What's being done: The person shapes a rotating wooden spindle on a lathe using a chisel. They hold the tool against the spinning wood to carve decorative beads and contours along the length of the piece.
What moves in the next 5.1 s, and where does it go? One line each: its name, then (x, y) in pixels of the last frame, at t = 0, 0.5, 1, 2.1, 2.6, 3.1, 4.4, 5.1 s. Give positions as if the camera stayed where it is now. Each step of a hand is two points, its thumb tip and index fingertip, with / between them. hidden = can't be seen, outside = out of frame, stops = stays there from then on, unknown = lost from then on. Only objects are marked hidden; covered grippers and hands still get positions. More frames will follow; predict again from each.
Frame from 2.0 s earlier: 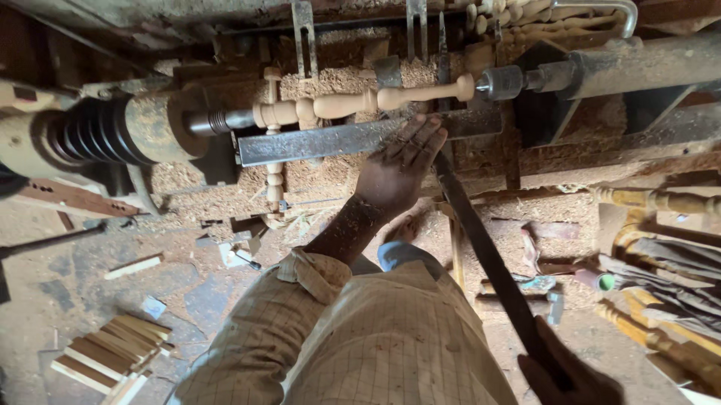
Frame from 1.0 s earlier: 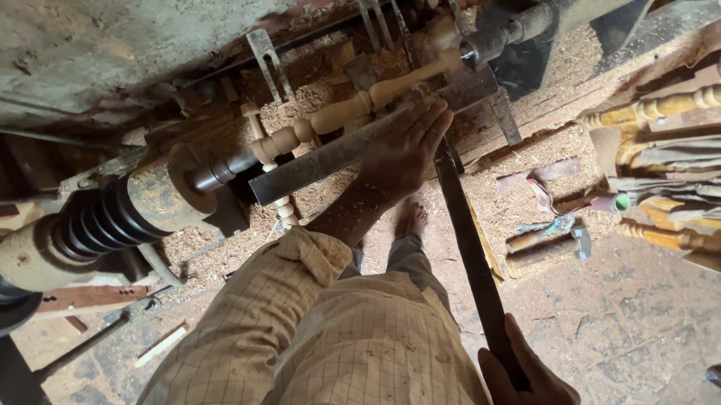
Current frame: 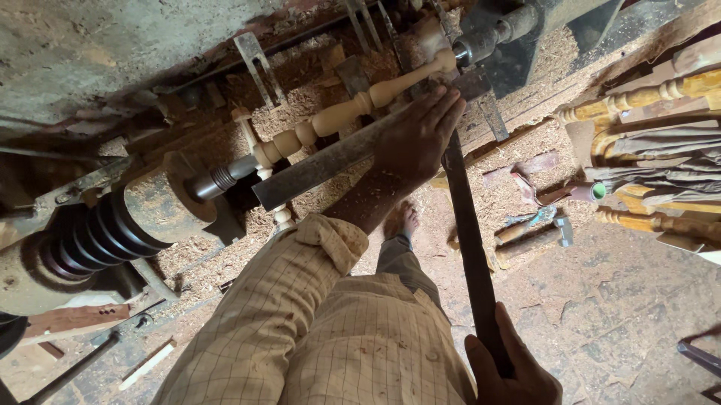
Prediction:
long dark metal chisel: (469, 227) (481, 222) (539, 196) (540, 112) (528, 110) (542, 153) (490, 228) (485, 227)
left hand: (448, 121)/(459, 100) (455, 119)/(466, 96) (451, 107)/(454, 99) (420, 111)/(406, 90) (410, 110)/(394, 96) (424, 114)/(424, 96) (435, 125)/(450, 104) (448, 120)/(461, 95)
right hand: (471, 348)/(492, 313) (484, 337)/(515, 298) (613, 294)/(622, 246) (630, 140)/(607, 107) (619, 133)/(591, 104) (636, 207)/(620, 167) (526, 342)/(548, 302) (500, 340)/(529, 305)

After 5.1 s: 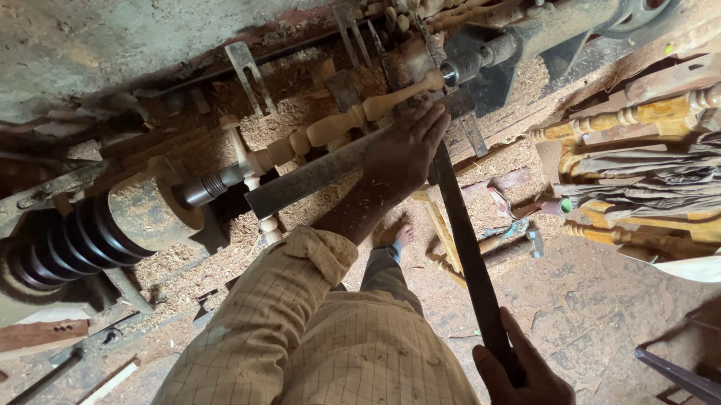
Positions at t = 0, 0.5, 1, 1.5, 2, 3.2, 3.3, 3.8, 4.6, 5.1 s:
long dark metal chisel: (467, 239) (462, 232) (513, 210) (451, 245) (429, 264) (439, 251) (434, 262) (421, 274) (427, 271) (444, 263)
left hand: (433, 136)/(445, 113) (445, 135)/(453, 115) (440, 130)/(450, 111) (376, 169)/(395, 146) (369, 163)/(387, 140) (367, 163)/(387, 145) (373, 165)/(388, 148) (384, 169)/(392, 146) (377, 166)/(390, 146) (376, 162)/(388, 142)
right hand: (481, 349)/(508, 314) (461, 344)/(496, 305) (571, 311)/(580, 265) (505, 336)/(517, 295) (458, 365)/(475, 324) (492, 353)/(502, 316) (475, 367)/(486, 333) (446, 386)/(467, 346) (463, 382)/(479, 340) (492, 364)/(503, 319)

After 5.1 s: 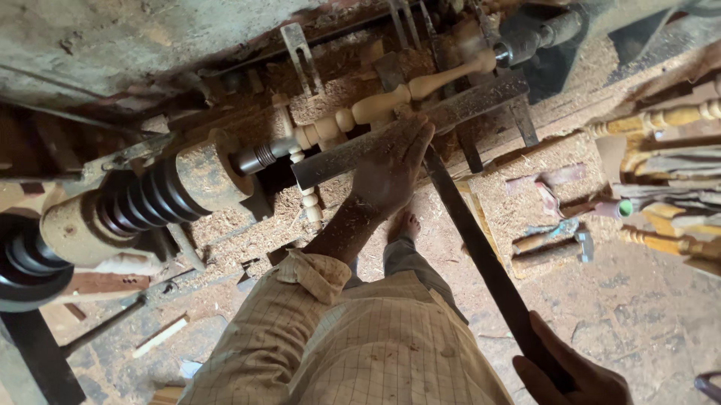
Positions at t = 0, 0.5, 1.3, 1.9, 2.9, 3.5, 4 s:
long dark metal chisel: (480, 252) (533, 202) (500, 241) (487, 251) (480, 261) (476, 270) (480, 268)
left hand: (418, 145)/(432, 125) (410, 144)/(415, 124) (406, 161)/(415, 131) (413, 157)/(421, 133) (420, 154)/(432, 132) (422, 156)/(441, 128) (434, 142)/(449, 117)
right hand: (522, 361)/(539, 317) (629, 278)/(617, 234) (576, 337)/(580, 296) (552, 355)/(563, 322) (530, 383)/(545, 349) (511, 398)/(541, 361) outside/(538, 358)

